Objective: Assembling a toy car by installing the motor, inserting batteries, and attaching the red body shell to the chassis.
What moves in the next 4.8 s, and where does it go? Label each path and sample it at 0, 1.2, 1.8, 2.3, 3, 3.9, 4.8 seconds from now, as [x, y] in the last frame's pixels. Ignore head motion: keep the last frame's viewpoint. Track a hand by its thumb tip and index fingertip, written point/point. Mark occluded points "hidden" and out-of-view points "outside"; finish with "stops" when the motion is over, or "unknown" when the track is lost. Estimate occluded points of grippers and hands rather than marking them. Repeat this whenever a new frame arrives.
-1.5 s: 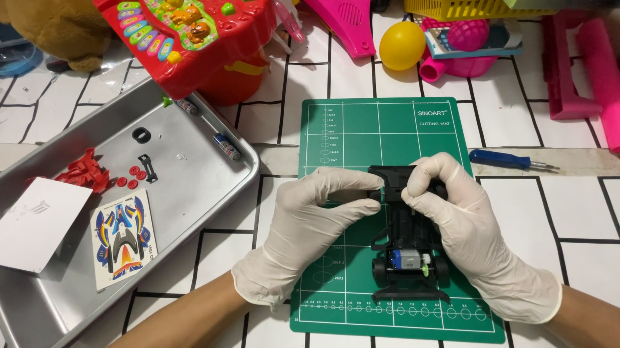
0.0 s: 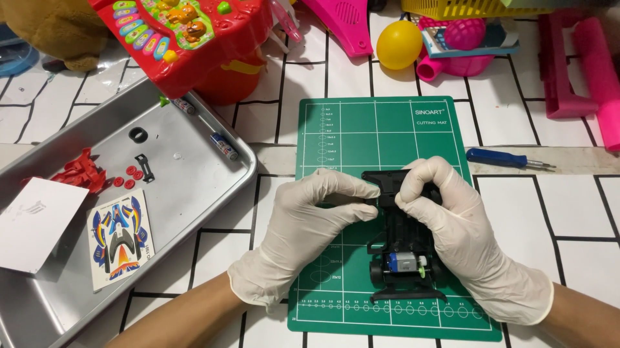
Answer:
small black tire: [138, 135] [138, 135] [138, 135] [138, 135] [138, 135] hidden [196, 157]
left hand: [376, 216]/[371, 193] [377, 219]/[370, 197] [374, 225]/[369, 203] [380, 214]/[370, 193] [379, 215]/[371, 192] [143, 130]/[155, 150] [199, 175]/[207, 153]
right hand: [404, 199]/[413, 201] [402, 205]/[406, 205] [400, 206]/[405, 208] [397, 199]/[401, 169] [387, 208]/[400, 163] [386, 200]/[414, 136] [386, 198]/[410, 126]

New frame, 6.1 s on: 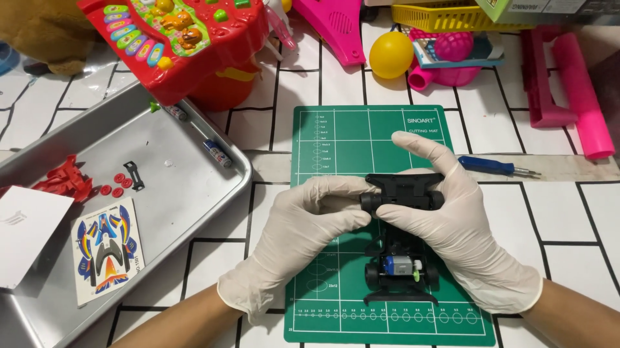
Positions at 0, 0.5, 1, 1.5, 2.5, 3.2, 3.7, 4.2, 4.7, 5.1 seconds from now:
black toy car chassis: [401, 239] [401, 243] [401, 245] [402, 246] [402, 248] [402, 248] [401, 250] stops
small black tire: [365, 202] [363, 207] [363, 208] [365, 209] [364, 210] [365, 211] [364, 213] [365, 215] stops
left hand: [368, 219]/[367, 189] [367, 224]/[363, 197] [365, 222]/[362, 200] [367, 225]/[362, 202] [366, 227]/[361, 202] [363, 224]/[362, 203] [368, 227]/[359, 206] [367, 230]/[359, 208] [364, 228]/[364, 205] [366, 236]/[358, 209]
right hand: [378, 212]/[397, 138] [376, 214]/[393, 148] [374, 214]/[390, 153] [375, 216]/[387, 155] [374, 218]/[384, 159] [375, 219]/[383, 159] [373, 220]/[384, 163] [372, 222]/[382, 164] [373, 222]/[381, 166] [370, 223]/[381, 169]

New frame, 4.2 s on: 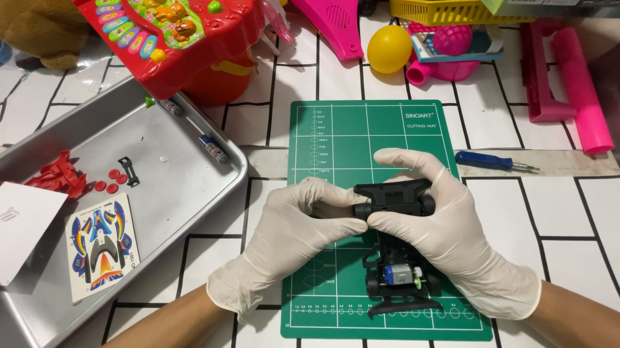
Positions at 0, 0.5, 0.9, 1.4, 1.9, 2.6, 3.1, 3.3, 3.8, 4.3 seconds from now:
left hand: [363, 226]/[356, 205] [361, 225]/[361, 202] [362, 232]/[354, 206] [361, 224]/[359, 199] [358, 223]/[358, 198] [363, 232]/[360, 211] [365, 236]/[362, 215] [366, 234]/[362, 219] [361, 222]/[356, 199] [366, 231]/[357, 221]

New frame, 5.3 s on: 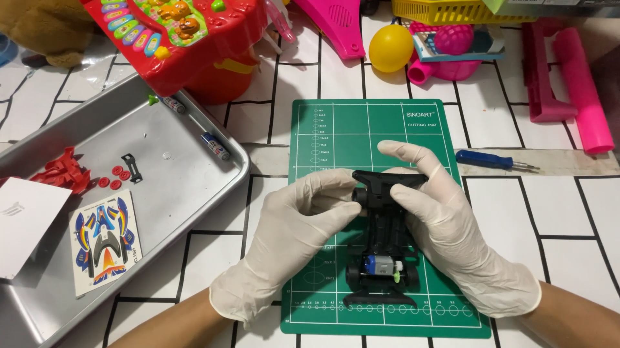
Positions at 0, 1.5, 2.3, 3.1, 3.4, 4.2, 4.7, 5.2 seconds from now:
black toy car chassis: [385, 239] [366, 230] stops
small black tire: [359, 195] [338, 192] stops
blue and white AA battery: [215, 146] [215, 146] [215, 146] [215, 146] [212, 148] [203, 155] [292, 183] [386, 211]
left hand: [355, 209]/[356, 182] [348, 218]/[348, 172] [349, 220]/[350, 177] [332, 194]/[323, 148] [223, 147]/[226, 152] [212, 168]/[213, 155] [391, 210]/[386, 185] [371, 255]/[374, 173]
right hand: [392, 188]/[381, 146] [370, 212]/[354, 169] [374, 196]/[358, 179] [383, 190]/[402, 115] [374, 203]/[408, 99] [397, 182]/[414, 113] [389, 226]/[402, 202] [387, 210]/[388, 191]

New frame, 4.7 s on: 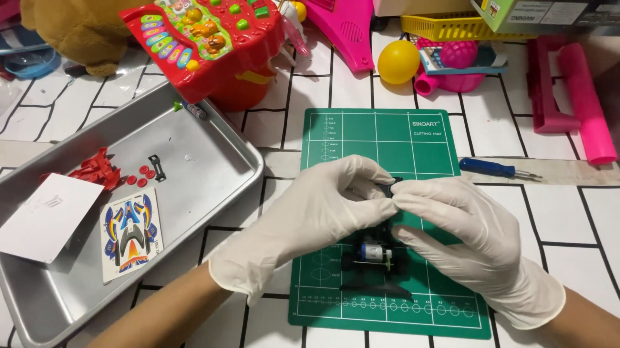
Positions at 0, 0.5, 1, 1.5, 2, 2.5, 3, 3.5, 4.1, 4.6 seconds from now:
blue and white AA battery: [305, 182] [391, 211] [383, 222] stops
blue and white AA battery: [196, 109] [196, 109] [196, 109] [196, 109] [196, 109] [196, 109] [196, 109] [197, 110] [198, 110] [261, 168]
left hand: [395, 207]/[392, 186] [376, 251]/[380, 175] [375, 286]/[382, 178] [376, 287]/[382, 177] [376, 291]/[377, 176] [376, 291]/[376, 176] [330, 245]/[326, 182] [218, 130]/[191, 118] [202, 114]/[188, 118] [273, 180]/[263, 161]
right hand: [393, 223]/[405, 199] [392, 210]/[394, 192] [383, 219]/[386, 200] [381, 222]/[380, 199] [383, 217]/[377, 200] [380, 215]/[376, 198] [394, 199]/[388, 186] [413, 180]/[401, 168] [410, 183]/[401, 170] [398, 188]/[394, 182]

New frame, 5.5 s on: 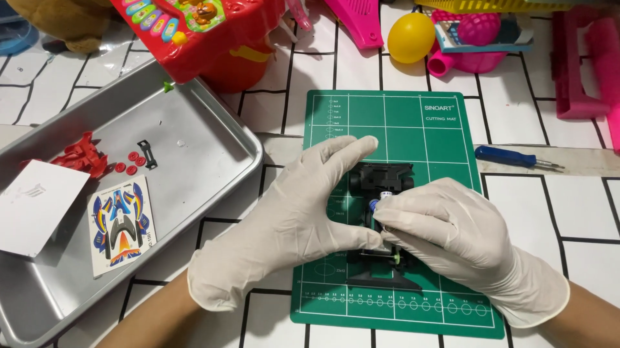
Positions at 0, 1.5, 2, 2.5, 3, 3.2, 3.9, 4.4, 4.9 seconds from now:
black toy car chassis: [381, 222] [383, 229] [382, 229] [381, 229] [382, 229] [384, 229] [393, 232] [392, 228] [391, 227]
small black tire: [355, 183] [357, 190] [358, 188] [356, 188] [356, 188] [358, 188] [366, 198] [366, 193] [364, 193]
blue and white AA battery: [387, 200] [389, 210] [388, 211] [387, 213] [388, 219] [390, 220] [402, 229] [401, 224] [400, 222]
blue and white AA battery: [375, 209] [366, 210] [367, 210] [369, 214] [371, 218] [374, 218] [386, 228] [385, 224] [384, 223]
left hand: [380, 249]/[374, 144] [360, 252]/[369, 161] [362, 251]/[370, 163] [376, 238]/[369, 153] [377, 241]/[373, 149] [374, 240]/[383, 144] [404, 250]/[386, 239] [406, 239]/[400, 228] [404, 239]/[392, 228]
right hand: [382, 228]/[383, 212] [373, 236]/[365, 221] [377, 235]/[368, 226] [392, 228]/[366, 229] [421, 189]/[398, 156] [414, 183]/[399, 142] [436, 182]/[428, 165] [419, 197]/[415, 170] [412, 195]/[411, 175]

